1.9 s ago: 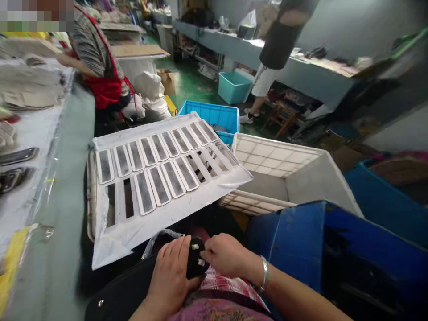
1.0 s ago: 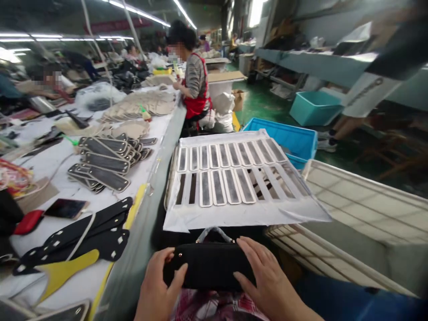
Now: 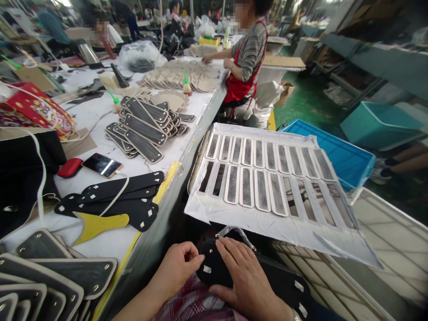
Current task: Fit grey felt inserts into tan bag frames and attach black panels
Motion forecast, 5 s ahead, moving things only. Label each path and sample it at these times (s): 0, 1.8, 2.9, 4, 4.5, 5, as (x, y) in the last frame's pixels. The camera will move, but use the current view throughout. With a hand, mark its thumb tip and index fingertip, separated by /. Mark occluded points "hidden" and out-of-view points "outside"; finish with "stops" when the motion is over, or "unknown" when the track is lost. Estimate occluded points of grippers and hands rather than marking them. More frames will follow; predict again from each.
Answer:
black bag with studded base panel: (253, 278) (255, 278) (258, 285) (260, 277) (248, 271) (249, 273)
left hand: (204, 254)/(198, 263) (242, 271)/(240, 238) outside/(306, 275) (271, 301)/(274, 267) (277, 297)/(278, 263) (301, 304)/(293, 272)
right hand: (215, 291)/(215, 244) (352, 313)/(344, 316) (309, 297)/(320, 301) (296, 295)/(288, 258) (313, 291)/(303, 271) (306, 288)/(299, 272)

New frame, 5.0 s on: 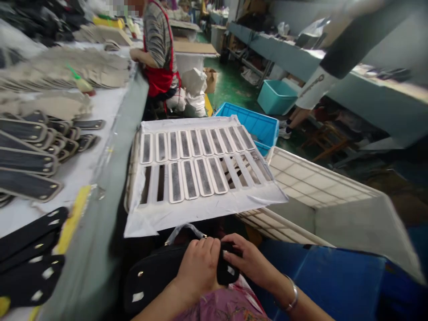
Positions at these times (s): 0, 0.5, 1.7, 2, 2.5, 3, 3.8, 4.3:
black bag with studded base panel: (179, 272) (175, 273) (168, 278) (181, 277) (194, 285) (183, 283) (202, 274) (194, 275)
left hand: (226, 271)/(220, 246) (125, 290)/(129, 259) (145, 256)/(150, 232) (169, 252)/(169, 245) (175, 268)/(171, 251) (212, 309)/(215, 254) (195, 291)/(194, 238) (184, 294)/(183, 246)
right hand: (226, 255)/(222, 244) (182, 304)/(175, 258) (188, 242)/(194, 226) (188, 250)/(203, 248) (208, 243)/(209, 245) (225, 263)/(215, 279) (223, 286)/(218, 278) (215, 279)/(220, 276)

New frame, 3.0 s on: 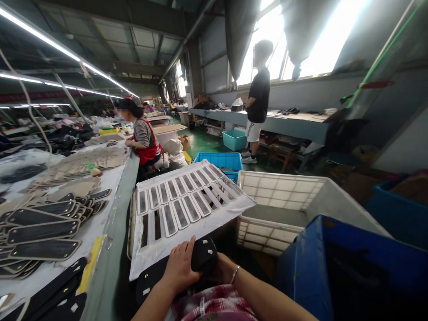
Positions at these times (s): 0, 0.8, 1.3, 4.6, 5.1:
black bag with studded base panel: (179, 269) (188, 251) (184, 254) hidden hidden
left hand: (199, 273)/(195, 237) (183, 256)/(178, 225) (178, 261)/(171, 229) unknown
right hand: (209, 251)/(205, 268) (205, 259)/(203, 259) (201, 261)/(206, 259) unknown

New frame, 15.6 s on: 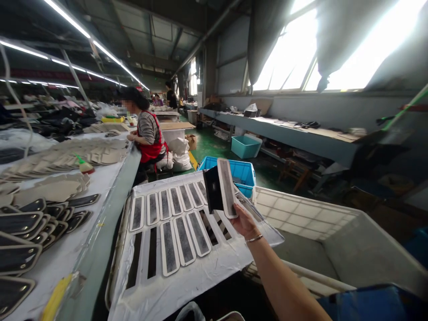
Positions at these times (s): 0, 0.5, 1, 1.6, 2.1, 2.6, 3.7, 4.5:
black bag frame with tan lining: (211, 317) (211, 317) (211, 317) (211, 317) outside outside outside outside
grey felt insert with black pocket: (225, 188) (171, 313) (168, 310) outside outside outside outside outside
right hand: (234, 204)/(231, 203) (250, 300)/(209, 263) outside/(205, 284) outside/(206, 298) outside outside (231, 317)/(222, 291) outside

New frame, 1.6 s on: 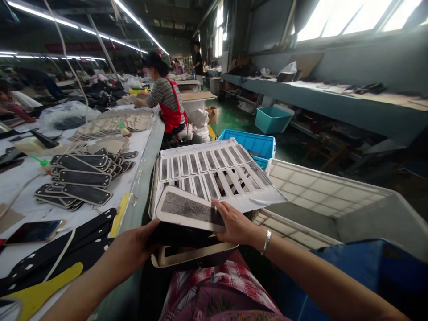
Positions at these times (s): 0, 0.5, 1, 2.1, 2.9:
black bag frame with tan lining: (194, 257) (194, 257) (196, 255) (189, 247) (196, 244)
grey felt insert with black pocket: (191, 211) (192, 235) (193, 244) (200, 242) (203, 240)
left hand: (156, 240)/(165, 223) (156, 248)/(150, 233) (155, 248)/(154, 237) (205, 248)/(210, 242) (219, 260)/(231, 248)
right hand: (219, 234)/(212, 199) (225, 235)/(205, 224) (223, 246)/(203, 232) (228, 215)/(224, 208) (242, 236)/(231, 232)

